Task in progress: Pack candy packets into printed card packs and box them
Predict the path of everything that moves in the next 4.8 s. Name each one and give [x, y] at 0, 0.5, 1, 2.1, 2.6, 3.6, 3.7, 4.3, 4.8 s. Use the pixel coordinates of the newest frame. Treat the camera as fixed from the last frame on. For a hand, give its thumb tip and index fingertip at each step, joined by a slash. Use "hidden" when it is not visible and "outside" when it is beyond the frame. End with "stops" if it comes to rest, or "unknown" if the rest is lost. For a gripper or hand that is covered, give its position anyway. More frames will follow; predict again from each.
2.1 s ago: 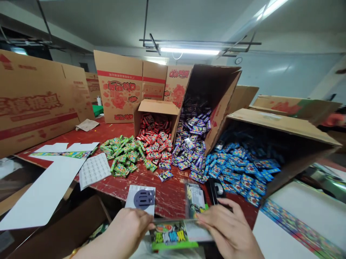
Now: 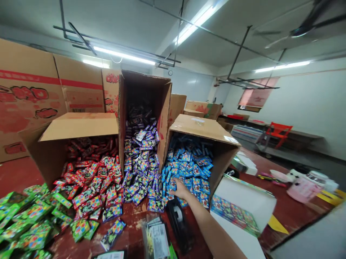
blue candy packet: hidden [161, 210] [132, 224] hidden hidden hidden hidden hidden hidden
purple candy packet: hidden hidden hidden [154, 198] [124, 230] hidden hidden hidden hidden
red candy packet: hidden hidden hidden hidden hidden [97, 226] [92, 238] outside hidden
right hand: [169, 184]/[172, 178] [163, 202]/[162, 191] [134, 220]/[131, 212] [158, 204]/[151, 202] [126, 230]/[126, 214] [92, 218]/[91, 207] [90, 224]/[93, 219] outside [35, 243]/[41, 235]

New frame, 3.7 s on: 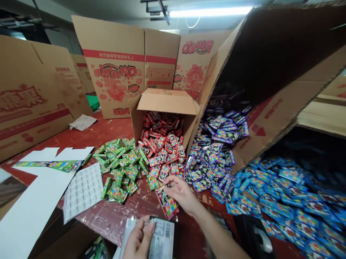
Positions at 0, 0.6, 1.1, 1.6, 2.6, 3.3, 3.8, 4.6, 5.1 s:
printed card pack in clear sleeve: [161, 240] [164, 254] [150, 245] [157, 252] outside outside outside outside outside
red candy packet: [167, 201] [169, 221] hidden hidden hidden hidden hidden hidden hidden
green candy packet: hidden hidden [132, 172] [160, 205] [164, 247] [164, 245] hidden hidden hidden
left hand: [154, 223]/[156, 220] [157, 229]/[162, 227] [140, 228]/[146, 221] [148, 223]/[152, 215] [162, 255]/[156, 244] [162, 255]/[156, 243] [155, 245]/[148, 218] outside/[155, 256] [143, 249]/[146, 256]
right hand: [166, 189]/[166, 185] [158, 217]/[155, 213] [131, 177]/[133, 174] [168, 204]/[166, 196] outside/[184, 251] outside/[185, 255] [174, 249]/[174, 233] outside/[156, 258] [156, 257]/[154, 255]

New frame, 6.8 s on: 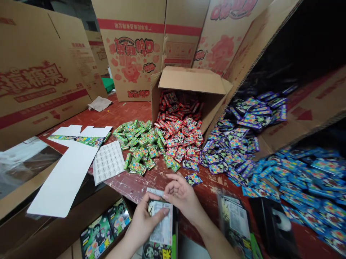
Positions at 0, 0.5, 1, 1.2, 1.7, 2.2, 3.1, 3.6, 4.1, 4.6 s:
printed card pack in clear sleeve: [159, 232] [163, 236] [156, 205] [173, 222] [173, 233] [176, 247] [186, 252] [186, 254] [188, 253] [183, 252]
right hand: [164, 195]/[166, 177] [166, 199]/[165, 186] [194, 216]/[195, 191] [195, 210]/[198, 189] [188, 214]/[202, 201] [185, 216]/[196, 195] [199, 220]/[200, 204] [201, 223]/[201, 206] [201, 222]/[200, 205] [201, 227]/[202, 211]

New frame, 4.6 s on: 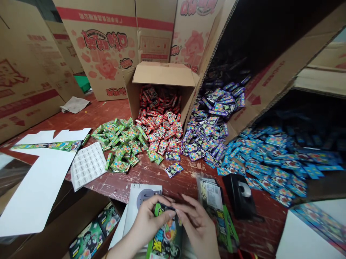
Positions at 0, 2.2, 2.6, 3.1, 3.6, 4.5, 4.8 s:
printed card pack in clear sleeve: [213, 205] [213, 205] [213, 210] [226, 224] [224, 231] [193, 203] [195, 201]
right hand: [180, 208]/[182, 194] [280, 213]/[274, 209] [206, 190]/[215, 188] [220, 200]/[225, 205] [229, 206]/[231, 218] unknown

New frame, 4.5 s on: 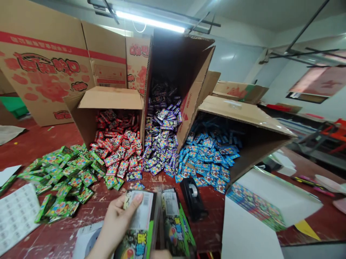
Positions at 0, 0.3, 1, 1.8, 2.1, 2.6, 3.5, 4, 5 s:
printed card pack in clear sleeve: [137, 225] [146, 222] [137, 223] [141, 251] [142, 244] [128, 241] [130, 244] [122, 237] [107, 244]
blue candy packet: hidden hidden [183, 173] [152, 214] [143, 220] hidden hidden hidden hidden
purple candy packet: hidden hidden hidden hidden hidden [157, 171] [137, 210] hidden hidden
red candy packet: hidden hidden hidden hidden hidden hidden hidden [133, 165] [122, 198]
left hand: [141, 196]/[140, 206] [146, 204]/[146, 204] [133, 210]/[137, 211] [137, 226]/[142, 236] [137, 224]/[145, 225] [121, 223]/[128, 219] [125, 215]/[136, 216] [114, 220]/[124, 216] [92, 235]/[102, 226]

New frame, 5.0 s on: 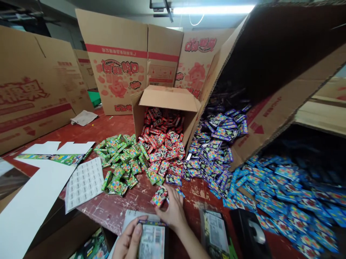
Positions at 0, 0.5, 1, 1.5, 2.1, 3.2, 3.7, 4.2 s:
printed card pack in clear sleeve: [152, 242] [165, 257] [152, 251] [139, 256] outside outside outside outside
red candy packet: [159, 196] [170, 219] hidden hidden hidden hidden hidden hidden
green candy packet: hidden hidden [116, 189] [122, 187] [165, 210] [167, 241] stops
left hand: [140, 225]/[145, 218] [159, 224]/[165, 220] [144, 222]/[151, 217] [139, 242]/[133, 225] [158, 238]/[148, 221] [161, 245]/[157, 233] [158, 249]/[154, 235] [158, 250]/[155, 237]
right hand: [162, 205]/[166, 183] [169, 219]/[154, 200] [160, 235]/[157, 232] [128, 193]/[125, 183] [160, 204]/[163, 192] [176, 256]/[181, 246] outside/[184, 246] outside/[181, 258]

